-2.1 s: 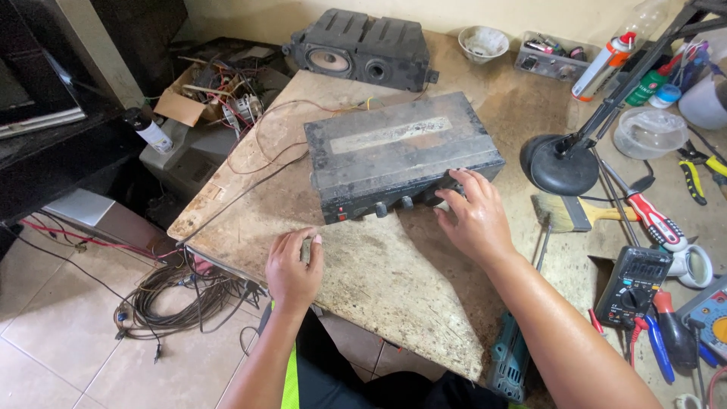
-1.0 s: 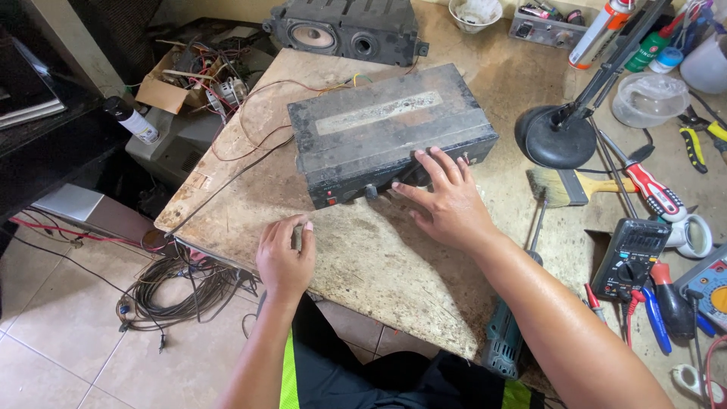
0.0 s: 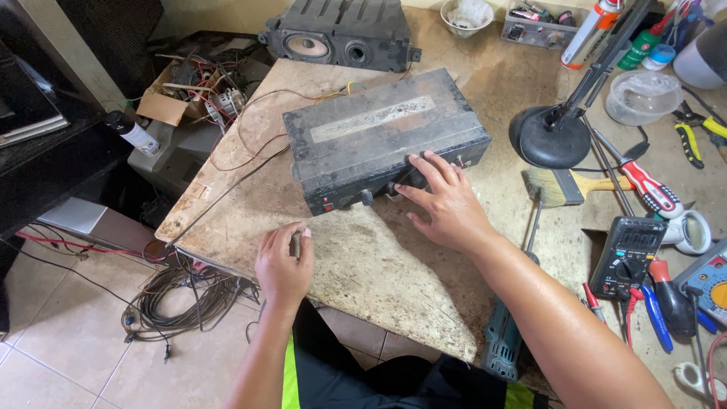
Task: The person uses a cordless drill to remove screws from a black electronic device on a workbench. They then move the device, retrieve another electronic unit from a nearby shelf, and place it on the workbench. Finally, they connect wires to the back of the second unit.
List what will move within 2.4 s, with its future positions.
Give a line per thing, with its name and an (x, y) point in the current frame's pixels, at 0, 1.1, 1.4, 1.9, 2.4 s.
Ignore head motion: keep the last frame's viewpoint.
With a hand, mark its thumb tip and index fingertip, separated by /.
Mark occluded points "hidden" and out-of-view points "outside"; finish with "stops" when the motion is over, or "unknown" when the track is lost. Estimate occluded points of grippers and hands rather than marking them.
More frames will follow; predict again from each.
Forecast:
right hand: (413, 216)/(401, 192) (423, 205)/(424, 179) (424, 199)/(426, 178) stops

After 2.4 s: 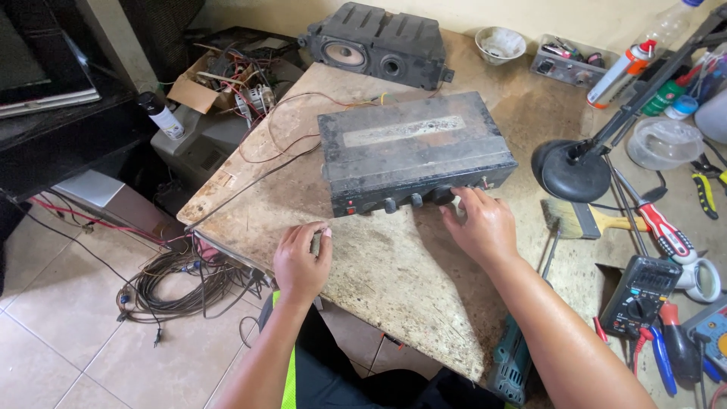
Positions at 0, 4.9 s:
left hand: (324, 233)/(326, 227) (233, 195)/(200, 183)

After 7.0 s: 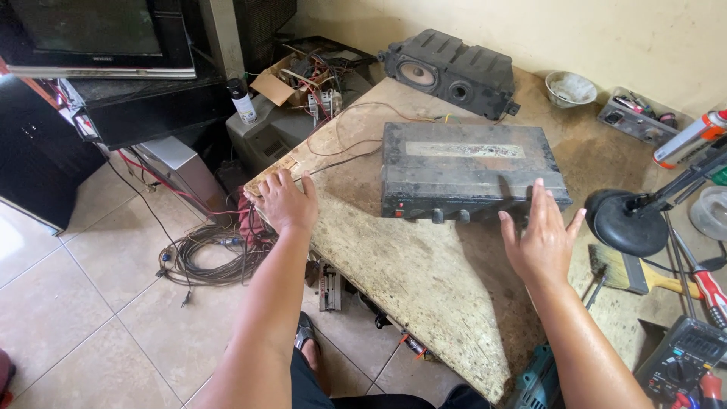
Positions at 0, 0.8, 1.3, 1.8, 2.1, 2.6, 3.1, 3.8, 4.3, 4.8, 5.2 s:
black amplifier: (471, 170) (471, 170) (471, 170) (471, 170) (471, 170) (471, 170) (471, 170) (471, 170) (471, 170) (471, 170) (458, 266)
black power cord with plug: (332, 166) (332, 166) (332, 166) (332, 166) (332, 166) (332, 166) (332, 166) (332, 166) (260, 195) (251, 233) (257, 273)
left hand: (306, 175)/(288, 178) (303, 175)/(285, 177) (305, 175)/(288, 175) (311, 168)/(293, 175) (309, 167)/(293, 173) (309, 169)/(294, 176) (307, 169)/(289, 171) (290, 167)/(271, 160) (297, 254)/(288, 249) (258, 302)/(259, 301) (364, 214)/(357, 206)
right hand: (501, 214)/(534, 183) (500, 221)/(518, 195) (507, 216)/(518, 195) (499, 213)/(520, 185) (499, 210)/(521, 185) (500, 212)/(522, 185) (483, 217)/(510, 184) (387, 211)/(394, 173) (382, 216)/(389, 177) (390, 260)/(408, 211) (457, 191)/(473, 205)

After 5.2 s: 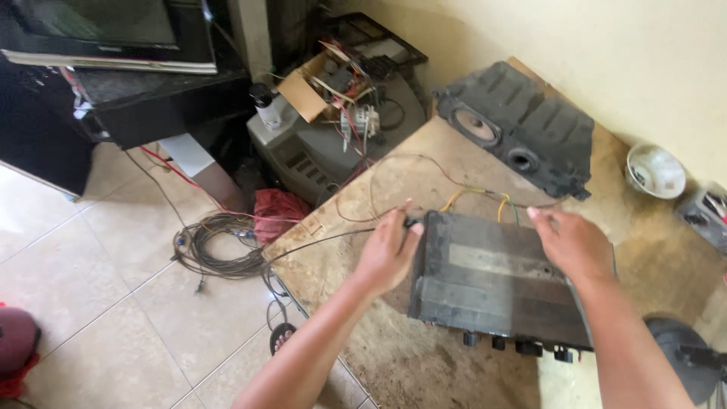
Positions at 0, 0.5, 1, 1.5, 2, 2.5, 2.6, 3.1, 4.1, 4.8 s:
black amplifier: (500, 278) (463, 320) (463, 333) (463, 333) (463, 333) (463, 333) (463, 333) (480, 331) (447, 244) (458, 202)
black power cord with plug: (284, 253) (292, 263) (300, 255) (305, 253) (302, 260) (302, 262) (301, 264) (307, 261) (306, 262) hidden
thin red and yellow speaker wire: (423, 158) (423, 158) (400, 219) (411, 223) (401, 232) (403, 233) (403, 231) (417, 217) (417, 217) hidden
left hand: (419, 225)/(408, 207) (424, 272)/(411, 279) (361, 321)/(354, 325) (314, 343)/(306, 337) (314, 344)/(306, 347) (313, 352)/(299, 355) (312, 355)/(299, 357) (370, 358)/(364, 363) (365, 261)/(341, 273) (401, 197)/(384, 206)
right hand: (529, 208)/(540, 223) (506, 265)/(518, 292) (476, 274)/(483, 277) (465, 267)/(472, 277) (452, 278)/(455, 285) (454, 281)/(463, 284) (455, 273)/(459, 278) (538, 299)/(570, 299) (458, 324)/(515, 305) (465, 289)/(513, 284)

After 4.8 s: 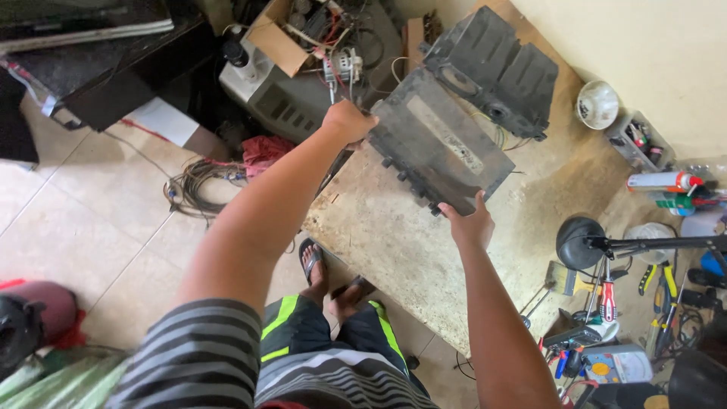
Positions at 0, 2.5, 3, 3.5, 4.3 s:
left hand: (374, 124)/(356, 133) outside outside outside outside
right hand: (439, 208)/(481, 196) outside/(0, 191) unknown

